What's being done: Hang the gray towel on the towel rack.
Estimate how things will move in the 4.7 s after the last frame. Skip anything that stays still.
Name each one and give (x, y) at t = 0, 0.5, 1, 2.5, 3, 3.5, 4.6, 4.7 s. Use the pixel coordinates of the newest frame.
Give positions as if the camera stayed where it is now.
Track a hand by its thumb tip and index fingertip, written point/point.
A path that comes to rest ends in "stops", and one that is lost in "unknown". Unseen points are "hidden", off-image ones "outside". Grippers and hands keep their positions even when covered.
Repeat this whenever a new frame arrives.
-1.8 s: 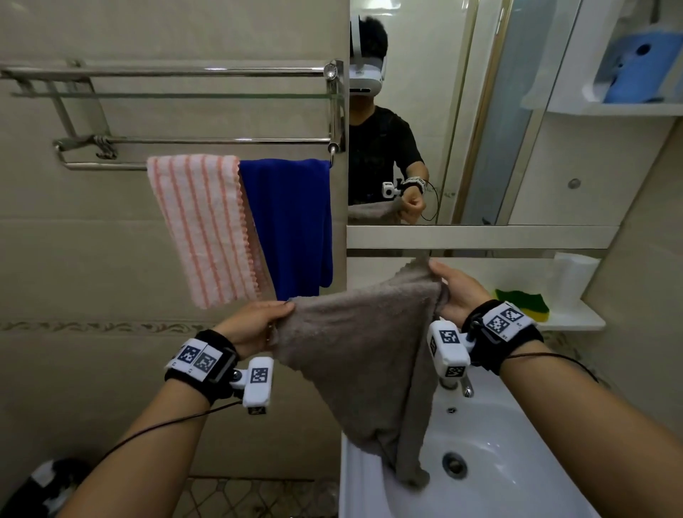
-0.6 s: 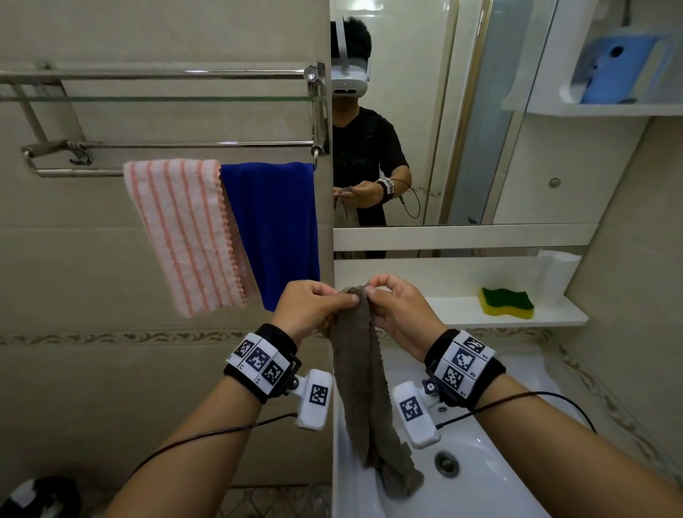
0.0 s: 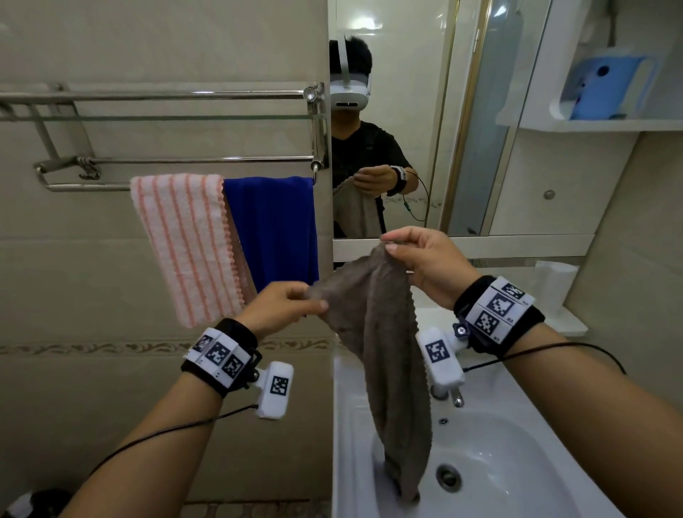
gray towel: (391, 358) (318, 302) (216, 314) (92, 278) (87, 258) (65, 245) (94, 236) (95, 238)
left hand: (328, 303)/(324, 309) (269, 176)/(251, 174) (151, 173)/(118, 159) (48, 214)/(75, 222) (21, 153)/(64, 164) (22, 138)/(67, 152) (44, 182)/(90, 204) (51, 189)/(87, 198)
right hand: (386, 247)/(380, 241) (366, 147)/(358, 141) (263, 155)/(254, 164) (88, 146)/(108, 152) (99, 168)/(111, 174) (62, 213)/(76, 229) (91, 157)/(83, 151) (91, 156)/(71, 162)

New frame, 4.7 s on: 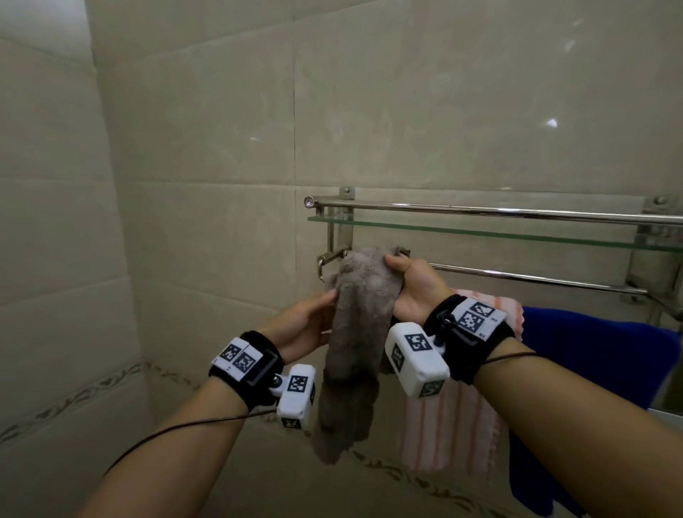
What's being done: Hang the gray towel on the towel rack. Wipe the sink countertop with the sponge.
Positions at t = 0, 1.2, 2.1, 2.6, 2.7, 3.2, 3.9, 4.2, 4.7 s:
gray towel: (355, 342) (353, 359) (355, 367) (366, 347) stops
left hand: (341, 289)/(357, 297) (330, 278)/(318, 268) (325, 290)/(315, 294) (483, 314)/(498, 329) (539, 336)/(557, 350) outside outside outside outside
right hand: (381, 260)/(356, 262) (402, 271)/(396, 268) (469, 282)/(463, 274) (659, 388)/(648, 381) outside outside outside outside outside

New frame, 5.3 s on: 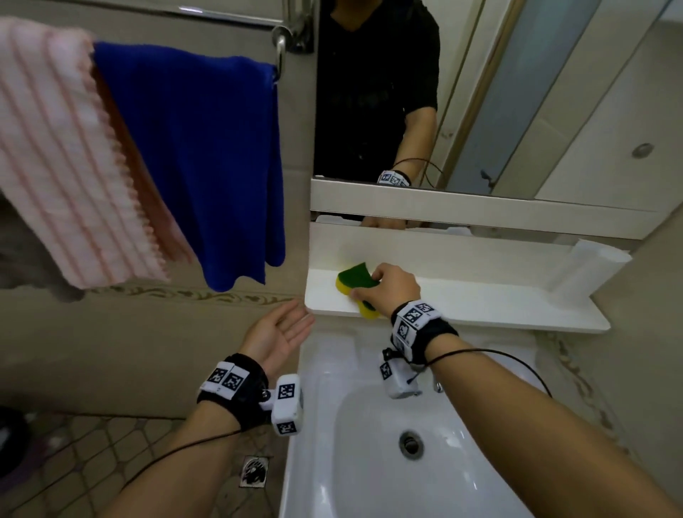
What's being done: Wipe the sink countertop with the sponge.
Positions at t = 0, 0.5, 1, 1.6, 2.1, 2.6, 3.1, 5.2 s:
yellow and green sponge: (359, 288) (359, 311) (570, 334) (631, 362) (603, 328) (573, 302) (605, 324) outside
white paper roll: (585, 273) (585, 273) (585, 273) (597, 270) (555, 270) (485, 264) (525, 270) (565, 277)
left hand: (291, 305)/(300, 303) (292, 296)/(297, 302) (486, 277)/(480, 271) (620, 287)/(593, 257) (590, 270)/(565, 248) (514, 265)/(497, 241) (552, 271)/(537, 249) (311, 414)/(300, 424)
right hand: (349, 292)/(372, 287) (354, 320)/(365, 303) (560, 325)/(572, 321) (619, 355)/(625, 355) (589, 325)/(599, 319) (562, 296)/(574, 301) (598, 322)/(613, 315) (564, 516)/(570, 500)

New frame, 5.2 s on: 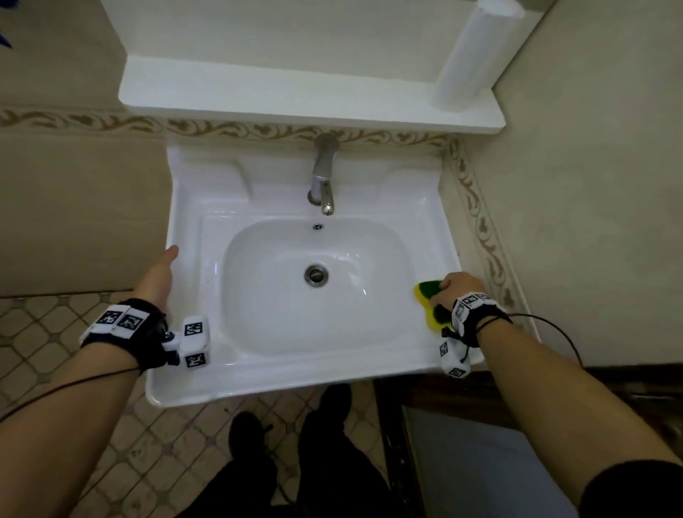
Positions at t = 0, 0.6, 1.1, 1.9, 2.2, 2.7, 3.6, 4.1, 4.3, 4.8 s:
yellow and green sponge: (432, 303) (434, 339) (334, 363) (188, 350) (171, 350) (151, 330) (201, 288) (184, 285) (188, 251) (188, 174)
left hand: (176, 244)/(176, 260) (179, 253)/(200, 262) (151, 281)/(173, 292) (91, 306)/(121, 315) (86, 315)/(112, 322) (79, 299)/(104, 306) (114, 277)/(138, 285) (121, 271)/(146, 279) (126, 260)/(151, 267) (129, 244)/(153, 251)
right hand: (431, 304)/(440, 293) (432, 340)/(441, 327) (317, 361)/(334, 351) (165, 345)/(207, 332) (156, 340)/(187, 341) (147, 341)/(148, 308) (194, 284)/(212, 269) (176, 287)/(196, 269) (179, 249)/(196, 236) (190, 183)/(197, 158)

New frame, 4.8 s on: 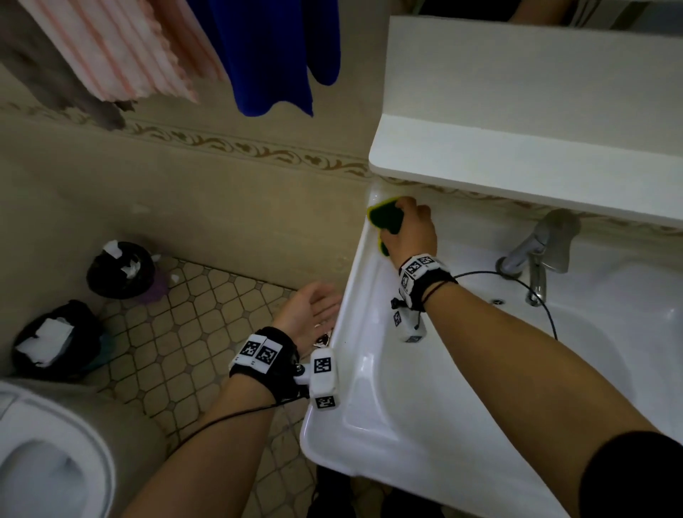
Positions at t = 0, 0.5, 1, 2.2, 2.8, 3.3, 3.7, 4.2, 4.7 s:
yellow and green sponge: (385, 222) (443, 258) (515, 343) (449, 307) (438, 283) (636, 299) (623, 270) (621, 362) (682, 355)
left hand: (322, 282)/(336, 290) (331, 277)/(341, 284) (379, 249)/(392, 252) (372, 257)/(375, 267) (357, 267)/(369, 273) (422, 260)/(424, 259) (440, 267)/(441, 265) (440, 281)/(446, 282) (586, 260)/(570, 272)
right hand: (385, 231)/(398, 208) (439, 259)/(462, 247) (513, 332)/(528, 329) (450, 306)/(459, 287) (435, 279)/(448, 270) (628, 298)/(668, 300) (616, 279)/(635, 258) (615, 351)/(638, 344) outside/(657, 320)

